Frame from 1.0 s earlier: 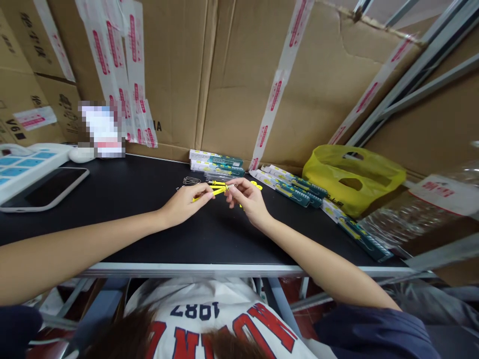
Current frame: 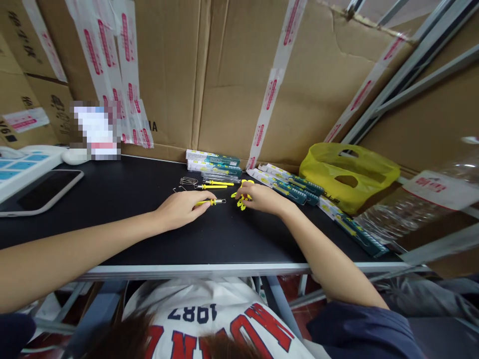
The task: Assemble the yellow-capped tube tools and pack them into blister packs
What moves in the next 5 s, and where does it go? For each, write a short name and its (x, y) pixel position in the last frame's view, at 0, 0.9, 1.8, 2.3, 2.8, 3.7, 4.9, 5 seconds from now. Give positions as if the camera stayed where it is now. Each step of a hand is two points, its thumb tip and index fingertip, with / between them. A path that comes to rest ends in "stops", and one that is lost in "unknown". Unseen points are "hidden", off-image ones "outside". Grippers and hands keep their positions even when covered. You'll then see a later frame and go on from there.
yellow rod with spring and hook: (202, 203) (201, 203) (197, 205) (198, 207) (200, 208) (193, 217) stops
flat yellow connector piece: hidden (236, 200) (224, 195) (221, 198) (219, 200) (220, 201) (222, 213) (223, 213)
left hand: (208, 205)/(214, 200) (206, 206)/(211, 201) (209, 204)/(205, 203) (208, 207)/(204, 205) (212, 207)/(209, 207) (212, 202)/(207, 213) stops
right hand: (244, 200)/(237, 200) (241, 203)/(233, 201) (224, 198)/(230, 201) (222, 202)/(226, 205) (219, 204)/(225, 206) (218, 195)/(216, 206) (214, 202)/(216, 210) (214, 201)/(216, 209)

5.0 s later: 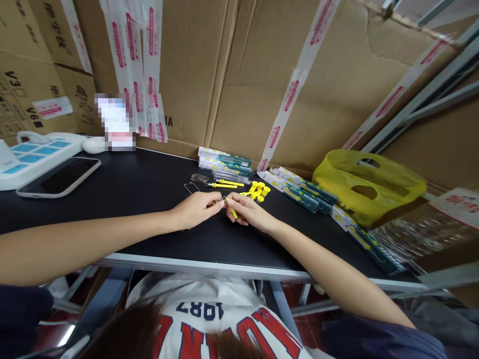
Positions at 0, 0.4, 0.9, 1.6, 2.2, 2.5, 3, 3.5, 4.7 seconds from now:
yellow rod with spring and hook: (204, 212) (200, 214) (201, 215) (200, 215) (200, 216) (200, 215) (199, 215) (197, 221) (195, 218)
flat yellow connector piece: (234, 212) (233, 209) (233, 208) (232, 208) (233, 209) (233, 209) (234, 210) (228, 204) (230, 199)
right hand: (226, 200)/(227, 208) (227, 200)/(226, 209) (227, 197)/(226, 206) (226, 199)/(225, 208) (226, 199)/(227, 209) (227, 199)/(225, 209) (226, 200)/(225, 211) (224, 207)/(227, 211) (237, 197)/(227, 193)

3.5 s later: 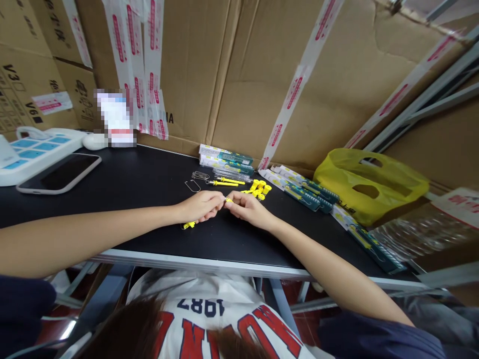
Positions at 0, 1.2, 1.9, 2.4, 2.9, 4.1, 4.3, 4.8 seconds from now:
yellow rod with spring and hook: (198, 218) (196, 215) (194, 215) (194, 215) (194, 216) (204, 210) (208, 210) (213, 205)
flat yellow connector piece: (230, 201) (231, 197) (227, 193) (224, 192) (227, 192) (237, 184) (239, 182) (250, 176)
clear plastic tube: hidden hidden (229, 171) (239, 161) (257, 168) (246, 175) (248, 173) (255, 172)
left hand: (225, 200)/(218, 209) (227, 198)/(223, 209) (226, 201)/(222, 207) (221, 198)/(221, 205) (224, 200)/(222, 206) (221, 198)/(225, 191) (225, 199)/(229, 189) (230, 196)/(230, 183)
right hand: (225, 204)/(229, 209) (238, 195)/(228, 190) (236, 178)/(232, 175) (238, 164)/(240, 160) (260, 164)/(263, 169) (248, 174)/(250, 175) (248, 175)/(243, 173) (242, 182)/(238, 179)

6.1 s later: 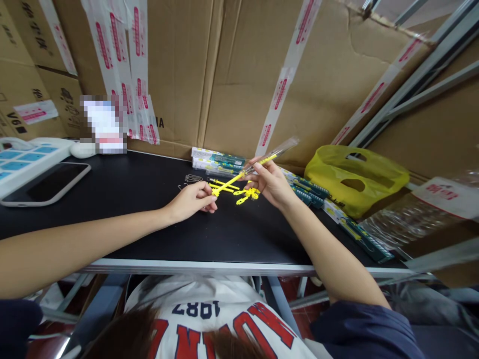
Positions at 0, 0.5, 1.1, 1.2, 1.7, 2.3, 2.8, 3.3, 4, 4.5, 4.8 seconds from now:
yellow rod with spring and hook: (228, 183) (230, 183) (232, 188) (232, 188) (232, 188) (229, 190) (228, 189) (226, 191) (207, 174) (208, 177) (205, 173)
flat yellow connector piece: (267, 160) (268, 158) (268, 153) (267, 153) (267, 151) (268, 158) (264, 165) (265, 182) (245, 174) (243, 175) (239, 169)
clear plastic tube: (270, 156) (271, 156) (248, 172) (247, 172) (247, 172) (244, 177) (241, 180) (242, 186) (222, 174) (222, 176) (218, 171)
left hand: (219, 198)/(211, 198) (220, 196)/(217, 201) (226, 200)/(222, 209) (226, 201)/(222, 209) (227, 200)/(222, 210) (222, 201)/(217, 210) (222, 190)/(213, 206) (218, 190)/(212, 204) (203, 171)/(196, 183) (200, 171)/(195, 183) (196, 169)/(193, 181)
right hand: (254, 164)/(253, 163) (254, 167)/(252, 162) (237, 185)/(234, 178) (236, 187)/(233, 179) (235, 189)/(232, 182) (229, 194)/(229, 185) (224, 195)/(226, 187) (220, 197)/(223, 191) (249, 194)/(249, 192) (255, 197)/(254, 198) (252, 175)/(256, 171)

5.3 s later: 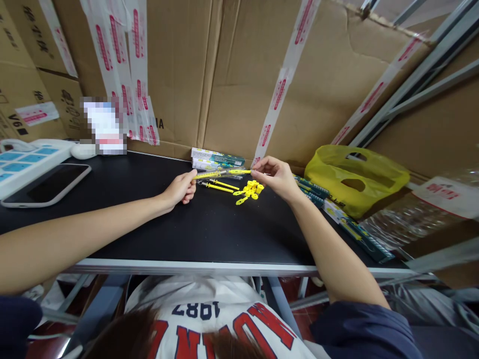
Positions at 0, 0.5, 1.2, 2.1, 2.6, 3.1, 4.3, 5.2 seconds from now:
yellow tube collar cap: hidden hidden hidden hidden (262, 185) (256, 168) (248, 176) (247, 177)
right hand: (251, 174)/(256, 171) (250, 174)/(256, 170) (250, 173)/(251, 167) (258, 171)/(262, 173) (261, 186)/(263, 180) (260, 166)/(260, 164) (251, 173)/(253, 171) (249, 166)/(249, 174)

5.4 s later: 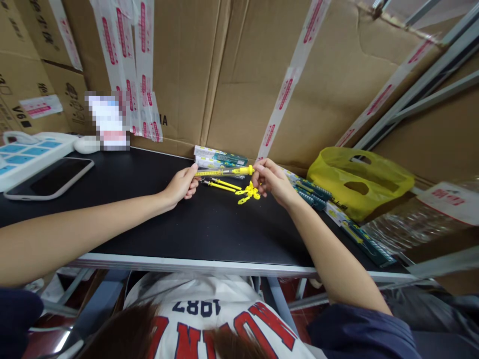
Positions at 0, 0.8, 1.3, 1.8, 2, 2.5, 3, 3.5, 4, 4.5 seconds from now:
small yellow end nut: hidden hidden (254, 188) (262, 168) (257, 172) stops
right hand: (255, 166)/(257, 170) (256, 176)/(257, 177) (252, 194)/(250, 191) (262, 171)/(266, 167) (256, 177)/(261, 170) (254, 178)/(259, 171) (254, 175)/(259, 172) (256, 171)/(259, 175) (253, 178)/(256, 172) (253, 176)/(257, 177)

